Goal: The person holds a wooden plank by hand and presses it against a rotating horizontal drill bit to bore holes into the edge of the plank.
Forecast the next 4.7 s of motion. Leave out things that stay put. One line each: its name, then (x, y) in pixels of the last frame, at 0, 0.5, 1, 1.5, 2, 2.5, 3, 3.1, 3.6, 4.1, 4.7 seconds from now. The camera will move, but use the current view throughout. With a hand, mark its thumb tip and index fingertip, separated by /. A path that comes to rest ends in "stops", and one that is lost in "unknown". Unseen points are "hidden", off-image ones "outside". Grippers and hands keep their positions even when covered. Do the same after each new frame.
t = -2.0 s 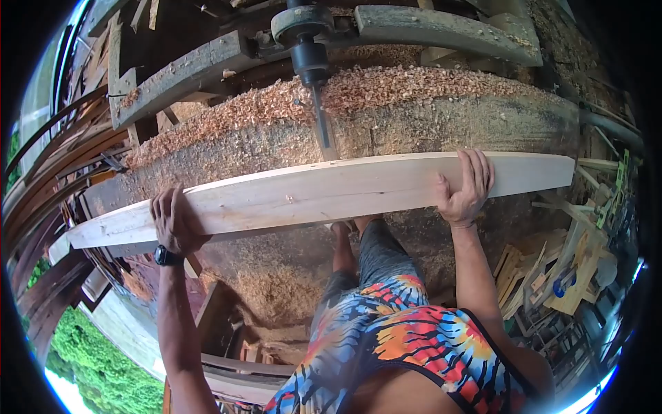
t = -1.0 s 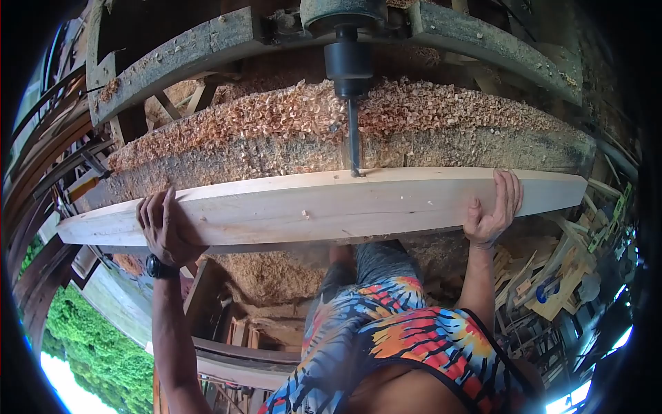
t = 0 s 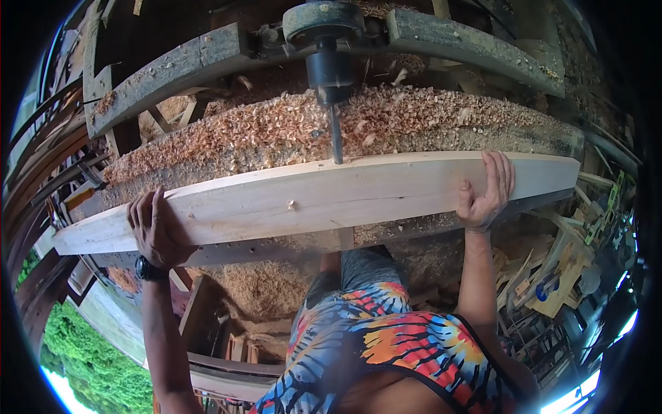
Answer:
long pale wooden plank: (314, 199) (309, 181) (315, 175) (317, 216) (320, 217) (319, 213) (320, 210) (321, 208) (325, 199) (331, 188) (333, 170)
left hand: (183, 229)/(159, 187) (183, 222)/(155, 173) (188, 222)/(155, 174) (192, 243)/(168, 195) (195, 242)/(167, 194) (197, 242)/(167, 192) (195, 237)/(167, 191) (195, 238)/(166, 190) (196, 236)/(167, 188) (196, 233)/(166, 182) (193, 223)/(160, 173)
right hand: (462, 176)/(486, 152) (467, 156)/(488, 132) (465, 150)/(488, 127) (459, 198)/(483, 174) (461, 200)/(485, 176) (462, 195)/(486, 171) (463, 191)/(487, 165) (464, 189)/(487, 164) (469, 177)/(492, 155) (473, 164)/(496, 144) (471, 144)/(494, 122)

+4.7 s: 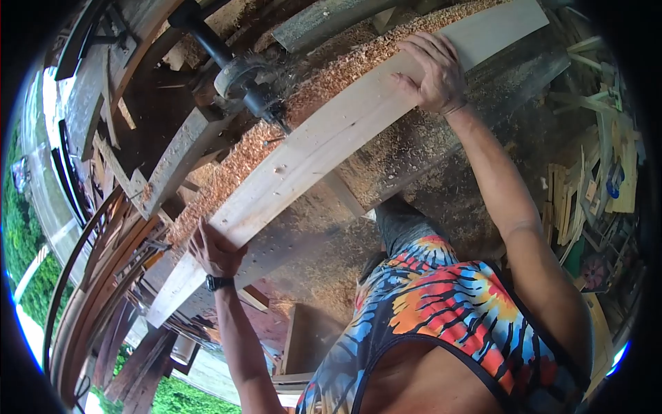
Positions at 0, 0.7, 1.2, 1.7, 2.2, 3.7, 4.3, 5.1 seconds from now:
long pale wooden plank: (302, 158) (320, 192) (298, 167) (317, 187) (299, 160) (296, 168) (317, 191) (310, 179)
left hand: (242, 245)/(201, 216) (256, 262)/(219, 231) (245, 250)/(206, 218) (254, 258)/(219, 227) (241, 246)/(204, 215) (239, 248)/(202, 217) (245, 261)/(214, 229) (245, 251)/(207, 223)
right hand: (393, 74)/(402, 43) (423, 119)/(435, 86) (398, 77)/(407, 48) (420, 106)/(431, 77) (394, 70)/(401, 40) (398, 77)/(406, 50) (417, 115)/(430, 87) (408, 98)/(418, 71)

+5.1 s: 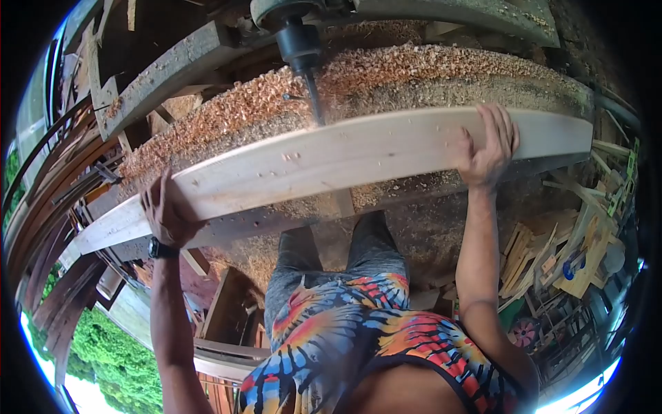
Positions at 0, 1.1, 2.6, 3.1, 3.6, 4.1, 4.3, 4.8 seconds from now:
long pale wooden plank: (316, 160) (309, 145) (298, 165) (298, 174) (290, 149) (295, 161) (297, 139) (294, 139)
left hand: (203, 212)/(170, 167) (200, 204)/(167, 156) (195, 212)/(168, 167) (197, 217)/(168, 170) (188, 205)/(159, 157) (194, 209)/(164, 161) (193, 199)/(165, 151) (202, 202)/(172, 149)
right hand: (460, 124)/(479, 103) (464, 104)/(482, 84) (458, 129)/(477, 110) (455, 142)/(476, 121) (454, 110)/(473, 91) (458, 126)/(476, 104) (463, 97)/(477, 77) (468, 93)/(484, 74)

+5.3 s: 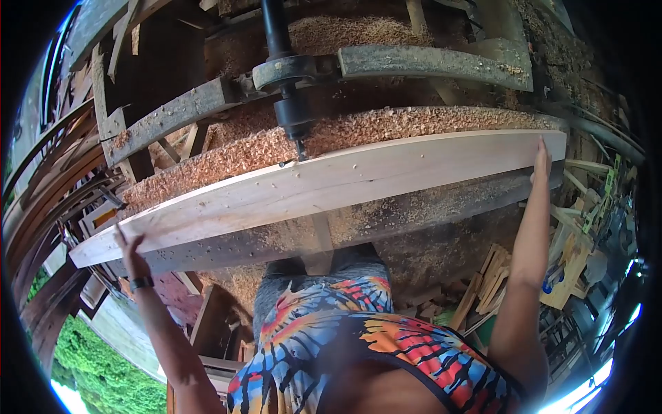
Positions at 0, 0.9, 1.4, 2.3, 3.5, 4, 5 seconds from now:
long pale wooden plank: (300, 187) (291, 197) (292, 195) (289, 193) (234, 202) (220, 209) (226, 204)
left hand: (141, 235)/(115, 220) (120, 222)/(119, 228) (117, 216)/(115, 240) (116, 213)/(112, 232) (102, 217)/(104, 242) (102, 220)/(103, 249) (99, 219)/(103, 243)
right hand: (539, 133)/(539, 142) (542, 127)/(543, 135) (539, 134)/(540, 142) (530, 131)/(530, 140) (455, 130)/(483, 160) (463, 136)/(491, 160) (452, 139)/(492, 164)

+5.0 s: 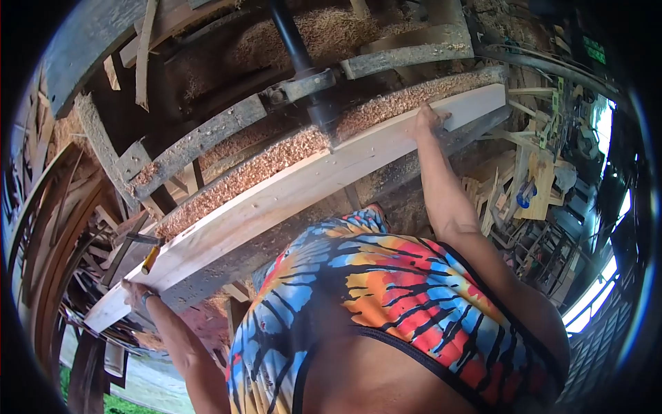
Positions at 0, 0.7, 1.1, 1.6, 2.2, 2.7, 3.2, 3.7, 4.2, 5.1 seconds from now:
long pale wooden plank: (269, 201) (268, 203) (271, 199) (268, 202) (265, 236) (287, 232) (329, 214) (334, 214) (305, 217) (303, 210)
left hand: (119, 273)/(128, 297) (128, 275)/(137, 300) (121, 276)/(135, 299) (124, 278)/(136, 299) (129, 282)/(138, 303) (158, 273)/(145, 286) (282, 237)/(247, 246) (317, 227)/(278, 222) (274, 248)/(257, 221) (276, 236)/(260, 210)
right hand: (421, 106)/(453, 117) (427, 98)/(454, 111) (424, 98)/(454, 112) (422, 102)/(452, 114) (423, 139)/(447, 157) (427, 164)/(439, 169) (487, 134)/(497, 138) (484, 134)/(481, 142) (465, 129)/(465, 131) (473, 115)/(465, 119)

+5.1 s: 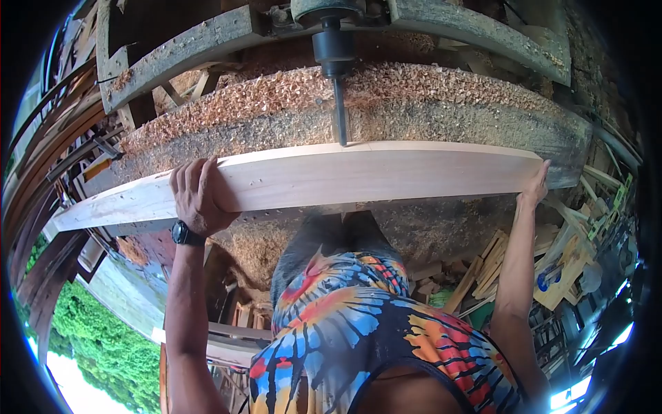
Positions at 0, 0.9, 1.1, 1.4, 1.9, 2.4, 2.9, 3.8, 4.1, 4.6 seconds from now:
long pale wooden plank: (277, 180) (276, 180) (276, 180) (274, 180) (271, 175) (269, 168) (267, 162) (260, 146) (260, 139) (260, 138)
left hand: (234, 199)/(215, 157) (228, 199)/(213, 155) (229, 198)/(214, 155) (230, 196)/(213, 153) (234, 197)/(213, 152) (233, 196)/(211, 150) (232, 192)/(208, 146) (230, 181)/(203, 128) (227, 177)/(201, 123) (234, 176)/(201, 129)
right hand: (547, 160)/(535, 161) (546, 156)/(535, 157) (546, 158)/(535, 157) (547, 155)/(534, 155) (547, 150)/(535, 152) (541, 136)/(535, 143) (538, 123)/(529, 141) (546, 112)/(534, 125) stops

